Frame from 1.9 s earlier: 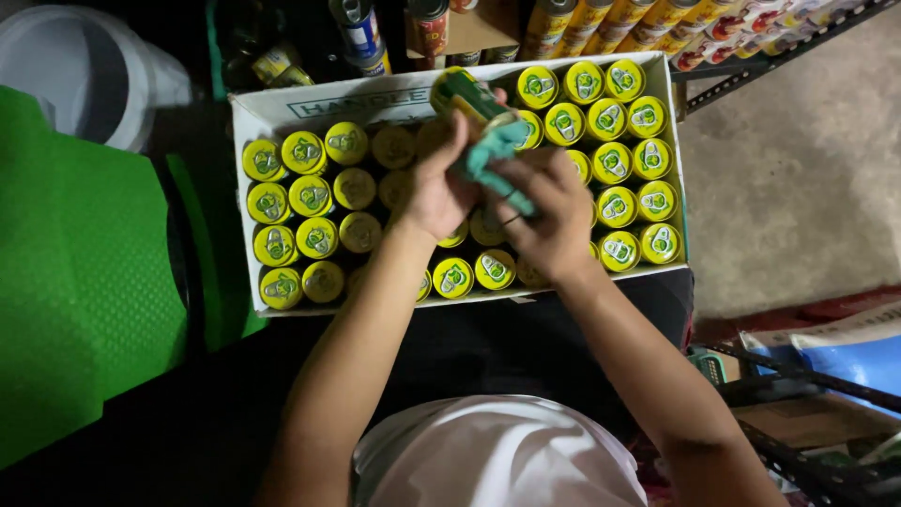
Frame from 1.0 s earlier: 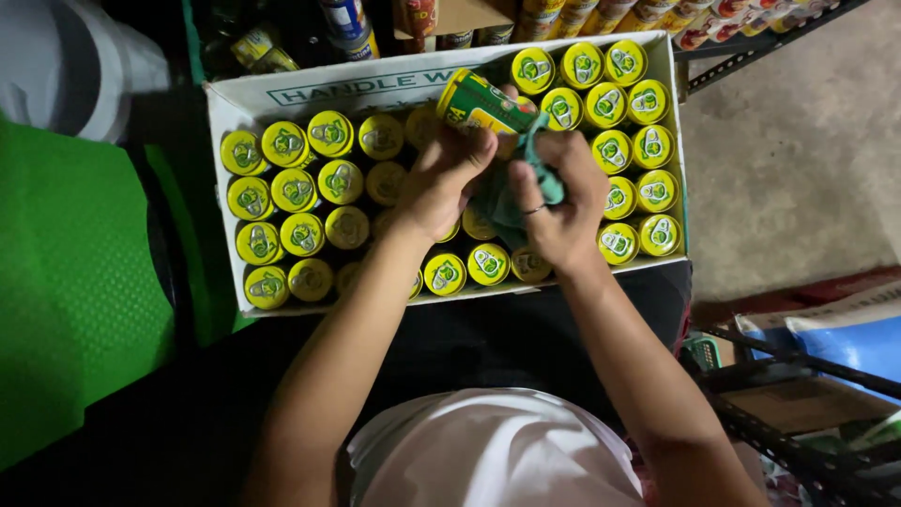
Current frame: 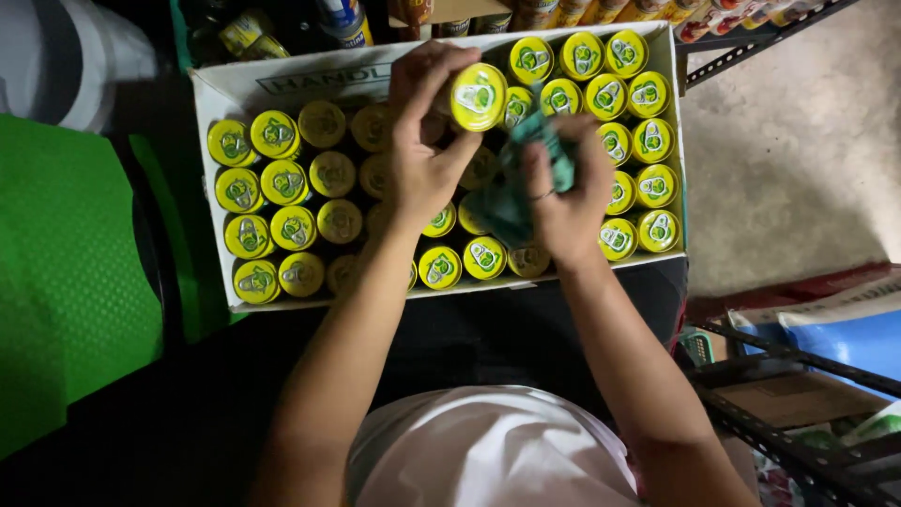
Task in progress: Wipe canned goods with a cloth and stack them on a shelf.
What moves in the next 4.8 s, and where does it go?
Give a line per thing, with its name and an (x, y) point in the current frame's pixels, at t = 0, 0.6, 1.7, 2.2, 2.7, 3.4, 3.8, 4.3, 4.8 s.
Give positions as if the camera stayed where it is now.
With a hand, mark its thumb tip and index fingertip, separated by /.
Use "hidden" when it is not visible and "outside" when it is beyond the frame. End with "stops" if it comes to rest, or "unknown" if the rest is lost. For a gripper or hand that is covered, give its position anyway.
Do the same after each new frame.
teal cloth: (521, 176) (533, 157) (518, 163) (513, 174) (554, 130) (543, 128) stops
green and yellow sardine can: (473, 99) (495, 120) (489, 118) (490, 111) (473, 95) (485, 131) (499, 116) (529, 80) outside
left hand: (495, 120)/(473, 51) (493, 139)/(521, 88) (485, 139)/(521, 99) (484, 135)/(509, 81) (507, 118)/(445, 63) (451, 106)/(464, 86) (481, 117)/(489, 77) (516, 96)/(488, 57) outside
right hand: (530, 151)/(545, 132) (525, 148)/(536, 126) (516, 146)/(525, 129) (506, 160)/(512, 139) (553, 147)/(580, 124) (498, 162)/(513, 105) (492, 141)/(515, 103) (511, 126)/(538, 75) outside

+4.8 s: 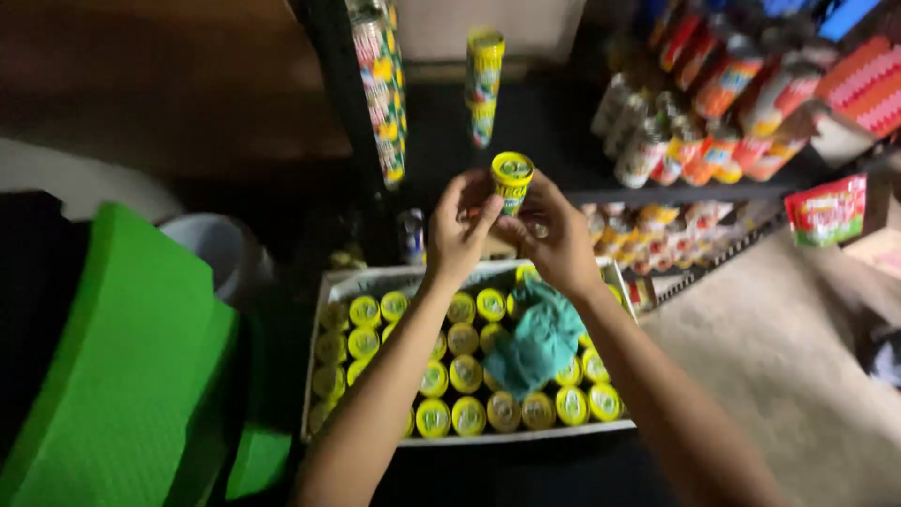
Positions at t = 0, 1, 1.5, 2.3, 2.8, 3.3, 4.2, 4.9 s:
teal cloth: (536, 338) (536, 338) (536, 338) (536, 338) (536, 338) (536, 338) (560, 315) (576, 313)
green and yellow sardine can: (510, 184) (467, 2) outside outside outside outside hidden hidden
green and yellow sardine can: (528, 275) (528, 275) (528, 275) (528, 275) (528, 275) (528, 275) (528, 275) (541, 223)
stack of two sardine cans: (484, 89) (460, 82) (421, 31) (404, 22) (407, 33) (407, 33) hidden hidden
left hand: (506, 201)/(487, 174) (461, 134)/(436, 93) (446, 124)/(421, 66) (450, 123)/(428, 72) (455, 120)/(433, 67) (469, 121)/(482, 119) (532, 270)/(506, 256) (526, 275)/(535, 260)
right hand: (493, 224)/(519, 168) (449, 107)/(462, 77) (423, 74)/(435, 43) (405, 79)/(420, 61) (410, 80)/(428, 35) (504, 171)/(502, 117) (587, 288)/(601, 270) (599, 284)/(614, 275)

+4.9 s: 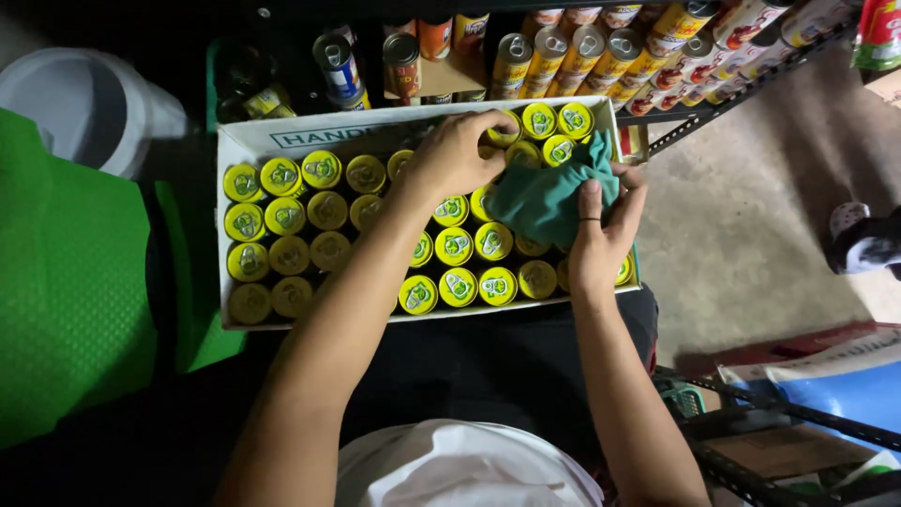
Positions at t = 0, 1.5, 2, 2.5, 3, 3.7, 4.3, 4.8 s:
teal cloth: (556, 197) (530, 204) (455, 201) (458, 227) (455, 218) (474, 183) (451, 219) (453, 227)
green and yellow sardine can: (501, 130) (460, 125) (467, 182) (481, 189) (478, 188) (468, 185) stops
left hand: (499, 154)/(513, 134) (428, 118)/(426, 98) (445, 157)/(480, 165) (463, 160)/(482, 171) (448, 169)/(480, 182) (444, 179)/(471, 192) (451, 166)/(475, 183) (465, 174)/(468, 167)
right hand: (592, 181)/(615, 169) (560, 194)/(569, 176) (457, 230)/(466, 212) (452, 245)/(461, 225) (447, 235)/(462, 218) (462, 180)/(486, 178) (442, 218)/(470, 211) (447, 218)/(478, 210)

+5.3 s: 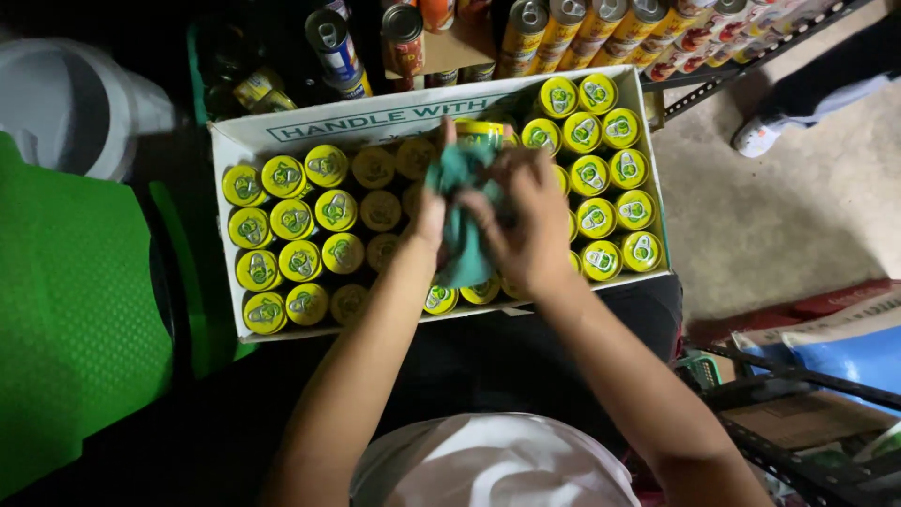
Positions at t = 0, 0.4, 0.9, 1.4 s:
teal cloth: (465, 208) (495, 178) (487, 217) (492, 202)
green and yellow sardine can: (477, 152) (476, 155) (487, 126) (477, 129)
left hand: (455, 148)/(458, 130) (460, 126)/(474, 132) (466, 127)/(493, 130) (475, 125)/(505, 119)
right hand: (459, 197)/(493, 183) (487, 154)/(520, 135) (494, 191)/(503, 177) (494, 173)/(512, 171)

